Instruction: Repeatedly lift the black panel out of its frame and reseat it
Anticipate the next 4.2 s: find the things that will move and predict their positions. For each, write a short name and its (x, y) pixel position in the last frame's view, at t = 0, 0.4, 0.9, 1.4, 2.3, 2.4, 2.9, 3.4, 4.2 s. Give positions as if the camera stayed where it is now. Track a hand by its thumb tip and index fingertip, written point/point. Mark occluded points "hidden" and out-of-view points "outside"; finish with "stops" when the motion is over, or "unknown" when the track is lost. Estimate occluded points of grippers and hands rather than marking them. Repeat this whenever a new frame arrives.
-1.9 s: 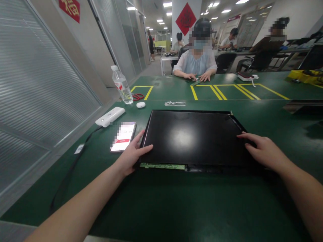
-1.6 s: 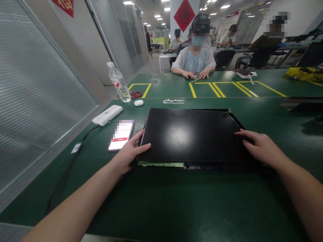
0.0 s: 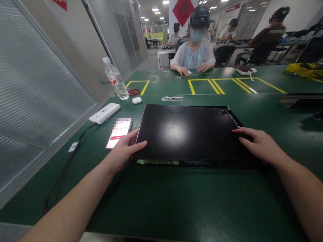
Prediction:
thin black display panel: (189, 130) (189, 129) (188, 128) (194, 122) (237, 120) (256, 114) (271, 115) (286, 115) (288, 115)
left hand: (149, 141)/(149, 126) (149, 142)/(148, 126) (148, 142)/(147, 124) (144, 140)/(140, 118) (147, 142)/(146, 125) (151, 149)/(152, 131) (153, 154)/(156, 139) (154, 154)/(157, 142) (154, 154)/(158, 143)
right hand: (239, 137)/(232, 132) (239, 137)/(232, 132) (241, 134)/(239, 126) (255, 126)/(249, 125) (285, 131)/(290, 124) (286, 128)/(293, 122) unknown

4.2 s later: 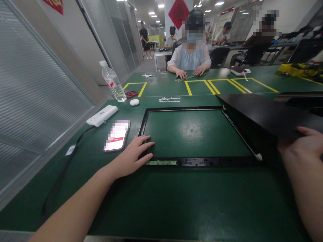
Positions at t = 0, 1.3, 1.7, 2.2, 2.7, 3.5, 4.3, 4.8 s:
thin black display panel: (280, 113) (278, 113) (257, 108) (214, 126) (189, 127) (183, 126) (189, 129) (189, 129)
left hand: (152, 155)/(156, 144) (151, 155)/(155, 142) (147, 145)/(150, 133) (131, 131)/(142, 130) (127, 134)/(133, 124) (129, 131)/(134, 123) (143, 138)/(145, 128) (143, 138)/(146, 129)
right hand: (297, 129)/(302, 127) (296, 129)/(300, 127) (291, 122)/(299, 122) unknown

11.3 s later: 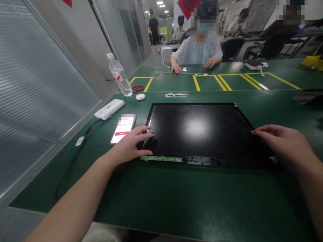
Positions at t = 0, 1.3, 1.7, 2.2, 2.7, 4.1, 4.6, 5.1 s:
left hand: (151, 153)/(155, 136) (152, 151)/(159, 142) (152, 151)/(159, 143) (152, 150)/(158, 140) (146, 139)/(147, 125) (144, 136)/(145, 123) (147, 135)/(145, 125) (149, 140)/(149, 125)
right hand: (254, 132)/(255, 135) (245, 135)/(241, 131) (245, 136)/(241, 132) (249, 134)/(246, 130) (258, 133)/(257, 130) (257, 134)/(256, 133) (256, 134)/(256, 133) unknown

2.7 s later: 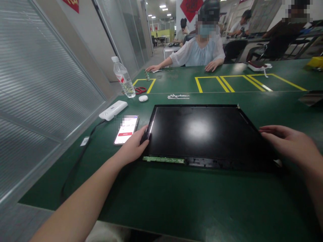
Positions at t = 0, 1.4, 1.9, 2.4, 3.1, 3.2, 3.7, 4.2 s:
left hand: (149, 140)/(150, 126) (147, 137)/(148, 124) (150, 136)/(148, 126) (152, 141)/(152, 126) (149, 137)/(150, 124) (149, 135)/(150, 124) (150, 135)/(151, 124) (149, 139)/(150, 119)

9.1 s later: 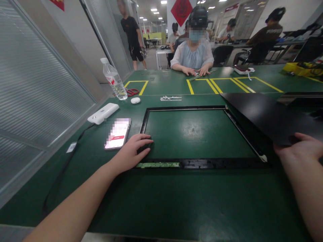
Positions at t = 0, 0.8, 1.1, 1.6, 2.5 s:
thin black display panel: (280, 116) (254, 108) (225, 113) (196, 128) (186, 126)
left hand: (149, 149)/(154, 142) (142, 135)/(143, 129) (132, 129)/(137, 123) (134, 133)/(142, 126) (140, 135)/(143, 126)
right hand: (290, 133)/(298, 131) (289, 125)/(293, 119) (269, 129)/(272, 122) (259, 124)/(250, 122) (259, 125)/(254, 124)

